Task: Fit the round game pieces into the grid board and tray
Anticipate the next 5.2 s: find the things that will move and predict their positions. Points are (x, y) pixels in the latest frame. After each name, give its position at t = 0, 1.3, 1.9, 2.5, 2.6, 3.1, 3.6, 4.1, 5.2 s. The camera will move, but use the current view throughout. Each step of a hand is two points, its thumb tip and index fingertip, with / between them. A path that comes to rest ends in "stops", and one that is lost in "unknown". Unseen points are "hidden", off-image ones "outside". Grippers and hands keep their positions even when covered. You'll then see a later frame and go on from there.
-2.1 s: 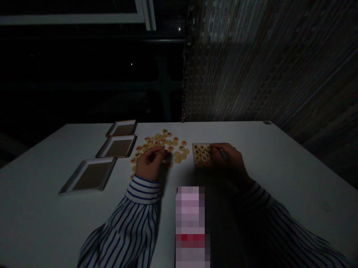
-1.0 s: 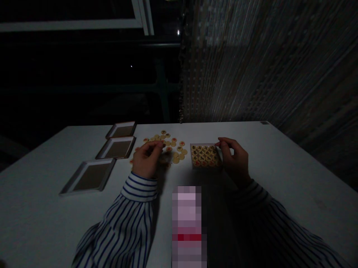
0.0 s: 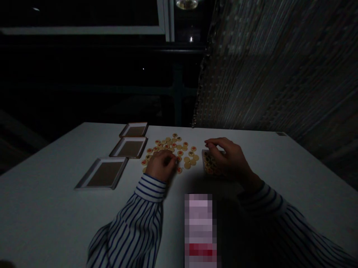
round wooden game piece with red character: (180, 170) (181, 166) (188, 162) (192, 160) (193, 162) (194, 163) (191, 159) (192, 159) (194, 162)
left hand: (175, 158)/(175, 158) (182, 169)/(182, 161) (190, 165)/(187, 158) (192, 163)/(191, 159) (191, 161)/(190, 159) (193, 162)/(193, 162) (189, 159)/(189, 160) (192, 161)/(190, 160) (193, 162)/(191, 163)
right hand: (210, 146)/(205, 143) (205, 148)/(200, 146) (196, 159)/(194, 158) (195, 160)/(192, 160) (196, 160)/(192, 160) (197, 161)/(192, 161) (196, 159)/(192, 156) (197, 159)/(192, 157) (195, 162)/(192, 160)

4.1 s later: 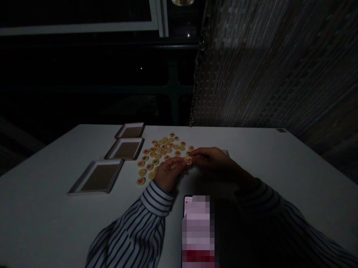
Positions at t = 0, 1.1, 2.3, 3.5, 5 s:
round wooden game piece with red character: (189, 160) (190, 163) (193, 155) (207, 162) hidden
right hand: (194, 160)/(189, 158) (192, 162)/(188, 161) (196, 160)/(191, 152) (209, 163)/(207, 163) (213, 156)/(209, 156)

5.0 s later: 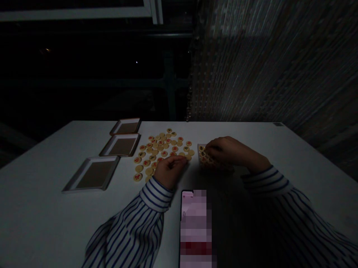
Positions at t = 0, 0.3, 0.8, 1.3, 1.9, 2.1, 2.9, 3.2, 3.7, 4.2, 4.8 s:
round wooden game piece with red character: (155, 165) (155, 165) hidden hidden hidden hidden hidden hidden (153, 164) (153, 164) (152, 157)
left hand: (188, 160)/(187, 160) (186, 158)/(185, 158) (155, 142)/(155, 143) (139, 140)/(140, 140) (130, 135)/(131, 135) (134, 141)/(135, 141) (154, 166)/(154, 159) (156, 166)/(156, 161) (156, 166)/(155, 161) (156, 166)/(156, 162) (156, 159)/(154, 153)
right hand: (210, 150)/(206, 151) (213, 145)/(209, 146) (213, 144)/(209, 145) (212, 144)/(208, 144) (209, 141)/(204, 139) (203, 142)/(198, 140) (168, 153)/(165, 153) (169, 152)/(166, 153) stops

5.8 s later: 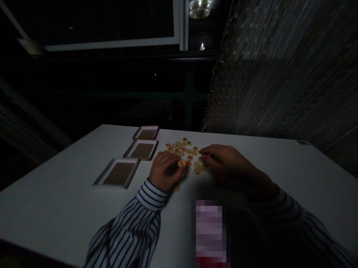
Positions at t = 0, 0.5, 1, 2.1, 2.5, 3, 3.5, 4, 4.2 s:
round wooden game piece with red character: (182, 164) (191, 166) (205, 164) (217, 166) (218, 165) (215, 162) (220, 159) (226, 159) (226, 162)
left hand: (183, 166)/(182, 160) (193, 170)/(191, 163) (206, 167)/(205, 160) (218, 169)/(216, 163) (216, 166)/(214, 162) (215, 163)/(212, 160) (214, 165)/(212, 160) (213, 176)/(215, 169) (215, 177)/(216, 171)
right hand: (204, 156)/(199, 154) (215, 160)/(208, 158) (222, 161)/(214, 159) (223, 165)/(217, 163) (223, 164)/(218, 162) (219, 167)/(213, 160) (222, 164)/(217, 156) (230, 162)/(224, 156) (230, 164)/(225, 160)

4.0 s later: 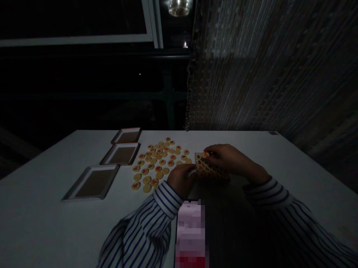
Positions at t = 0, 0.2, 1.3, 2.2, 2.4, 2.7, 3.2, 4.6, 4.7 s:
round wooden game piece with red character: (205, 155) (206, 157) (206, 166) (207, 168) (207, 168) (207, 168) (207, 167) hidden hidden
left hand: (194, 173)/(196, 166) (196, 174)/(197, 167) (194, 174)/(196, 168) (194, 174)/(196, 168) (194, 174)/(196, 168) (195, 174)/(196, 169) (194, 174)/(195, 168) (196, 176)/(198, 173) (197, 178)/(199, 174)
right hand: (208, 157)/(204, 152) (209, 159)/(205, 155) (211, 166)/(210, 168) (212, 168)/(211, 170) (212, 167)/(210, 170) (212, 167)/(209, 169) (212, 167)/(209, 169) (213, 156)/(209, 156) (212, 156)/(208, 156)

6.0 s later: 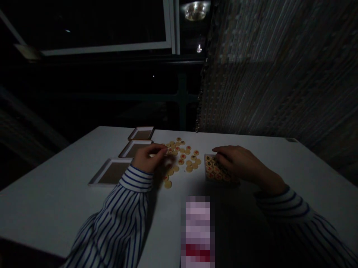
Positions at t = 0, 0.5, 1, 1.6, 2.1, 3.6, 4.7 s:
round wooden game piece: (176, 168) (176, 168) (176, 168) (176, 168) (176, 168) (175, 169) (170, 163)
left hand: (167, 150)/(167, 149) (145, 148)/(145, 147) (147, 155)/(147, 152) (150, 159)/(150, 157) (151, 161)/(153, 159) (148, 158)/(148, 156) (165, 163)/(167, 159)
right hand: (219, 155)/(212, 150) (212, 154)/(208, 150) (194, 150)/(190, 146) (185, 147)/(182, 144) (192, 149)/(191, 148) (179, 167)/(179, 171) (173, 163)/(172, 163)

